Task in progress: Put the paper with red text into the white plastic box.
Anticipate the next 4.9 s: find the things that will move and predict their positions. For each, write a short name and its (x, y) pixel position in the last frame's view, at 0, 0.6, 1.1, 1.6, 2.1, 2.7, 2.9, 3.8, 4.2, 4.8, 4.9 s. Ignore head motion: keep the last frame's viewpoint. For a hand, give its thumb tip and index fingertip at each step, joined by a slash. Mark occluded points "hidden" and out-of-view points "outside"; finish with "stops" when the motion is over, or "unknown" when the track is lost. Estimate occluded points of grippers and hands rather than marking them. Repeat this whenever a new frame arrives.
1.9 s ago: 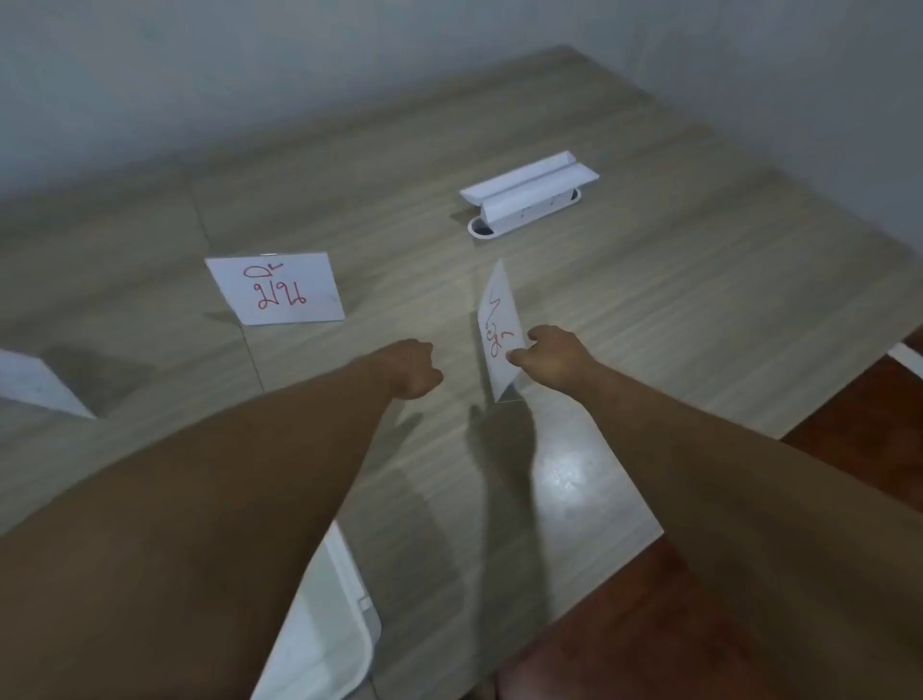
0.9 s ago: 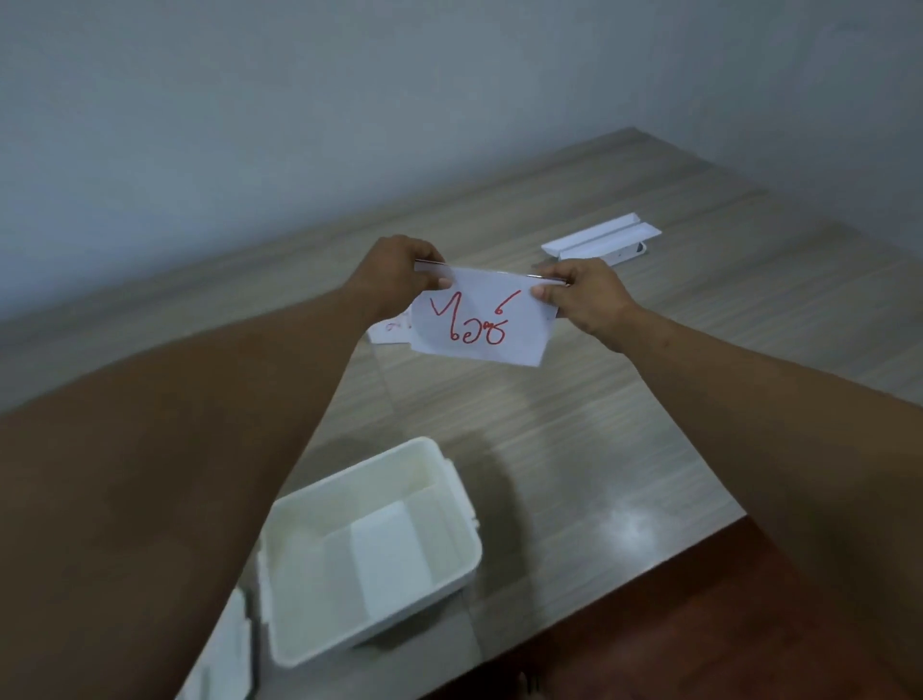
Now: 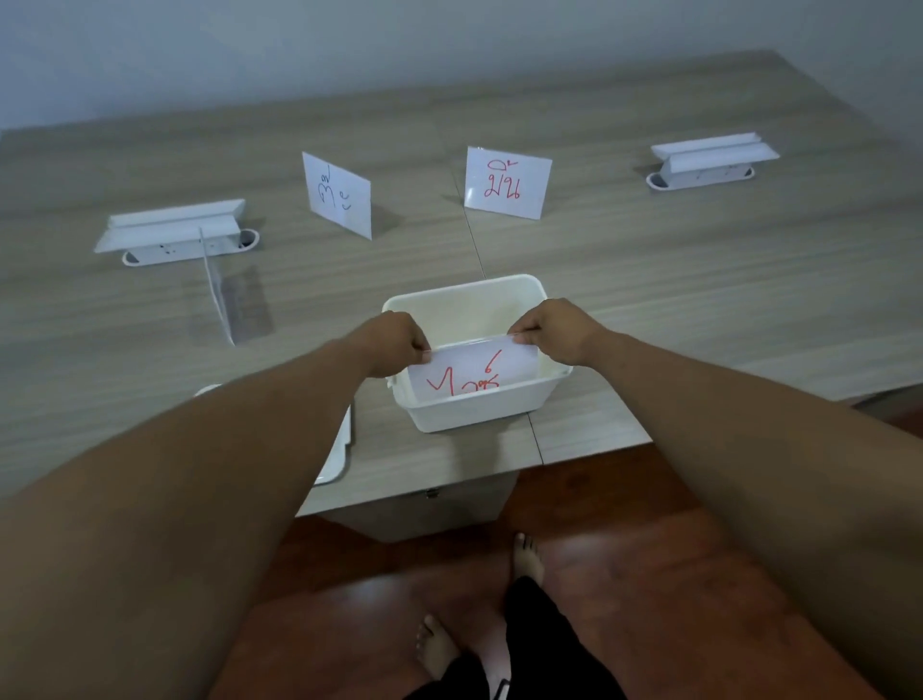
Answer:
paper card with red text ไอซ์: (473, 371) (478, 392) hidden hidden hidden hidden hidden hidden hidden hidden hidden
paper card with red text มิ้น: (506, 183) (506, 183) (506, 183) (512, 183) (499, 159) (474, 269) (476, 336) (479, 393) stops
paper card with red text จอย: (218, 289) (218, 289) (218, 289) (218, 289) (218, 289) (218, 289) (218, 289) (218, 289) (218, 289) (196, 282) (199, 285)
left hand: (425, 360)/(424, 360) (415, 293)/(422, 296) (480, 131)/(467, 115) (484, 173)/(482, 139) (467, 135)/(462, 140) (425, 238)/(421, 240) (431, 305)/(428, 306) (364, 287)/(367, 287) (164, 230)/(188, 215) (181, 261)/(204, 237) (189, 259)/(200, 246)
right hand: (519, 339)/(514, 337) (532, 287)/(530, 295) (569, 146)/(568, 129) (540, 180)/(555, 157) (541, 129)/(540, 129) (535, 222)/(532, 217) (532, 293)/(528, 290) (487, 280)/(489, 287) (311, 251)/(316, 255) (211, 298)/(221, 304) (221, 283)/(227, 299)

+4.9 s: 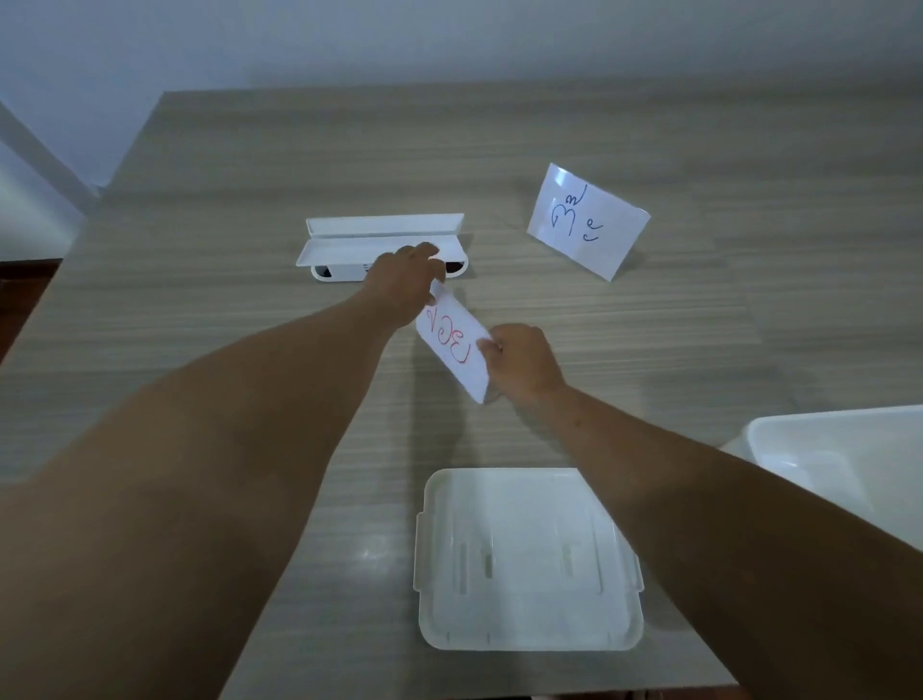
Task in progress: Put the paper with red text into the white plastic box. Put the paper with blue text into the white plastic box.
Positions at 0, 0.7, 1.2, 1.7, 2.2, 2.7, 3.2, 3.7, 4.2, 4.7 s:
paper card with red text จอย: (454, 341) (892, 357) outside outside outside stops
paper card with blue text: (587, 221) (587, 221) (587, 221) (587, 221) (587, 221) (587, 221) (592, 220) (625, 212) (899, 238) outside
left hand: (426, 296)/(436, 278) (792, 309)/(771, 276) (902, 488)/(872, 477) (849, 550)/(809, 541) (768, 348)/(728, 369) (598, 168)/(565, 181) (567, 191)/(573, 154) (602, 190)/(586, 182) (852, 204)/(824, 193) outside/(883, 420)
right hand: (484, 343)/(495, 367) outside outside outside outside (732, 215)/(712, 206) (629, 224)/(629, 217) (683, 199)/(675, 204) outside outside

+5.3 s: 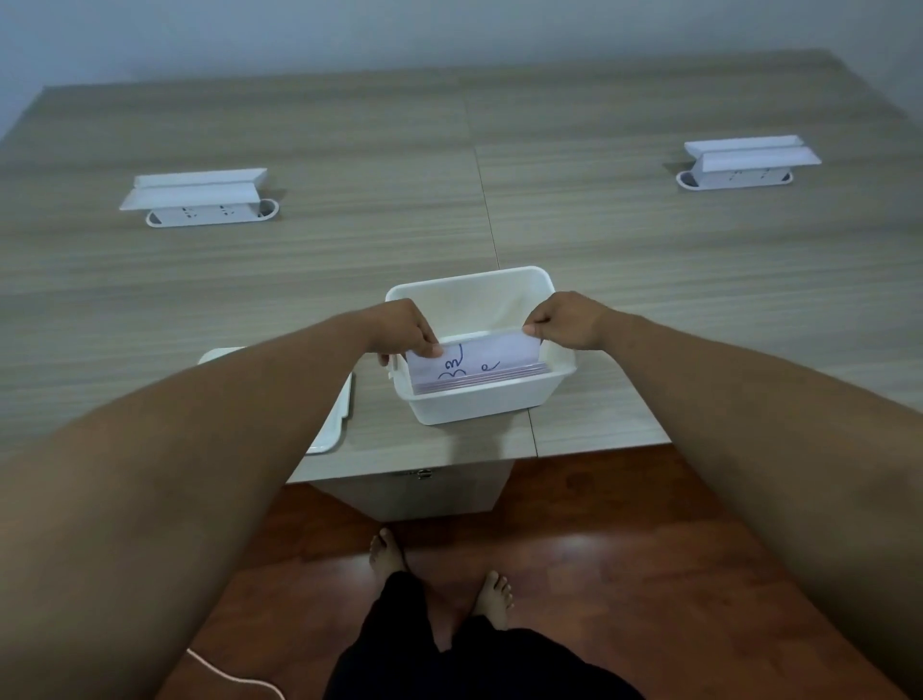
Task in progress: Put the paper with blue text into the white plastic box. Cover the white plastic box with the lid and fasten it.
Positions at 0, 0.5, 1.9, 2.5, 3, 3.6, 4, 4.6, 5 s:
white plastic box: (477, 346) (477, 346) (477, 346) (477, 346) (477, 346) (477, 346) (481, 361) (446, 276) (440, 265)
white plastic lid: (326, 416) (326, 416) (301, 408) (300, 281) (424, 187) (482, 330) (478, 336) (447, 266) (442, 250)
left hand: (438, 358)/(434, 354) (441, 367)/(442, 356) (183, 389)/(189, 389) (166, 279)/(170, 266) (312, 226)/(320, 221) (396, 340)/(382, 346) (401, 330)/(386, 348) (373, 238)/(364, 256) (368, 216)/(362, 237)
right hand: (529, 331)/(529, 341) (525, 342)/(527, 353) (342, 385)/(341, 388) (351, 244)/(347, 230) (510, 188)/(509, 191) (558, 303)/(580, 320) (554, 313)/(570, 332) (509, 236)/(522, 259) (497, 212)/(508, 234)

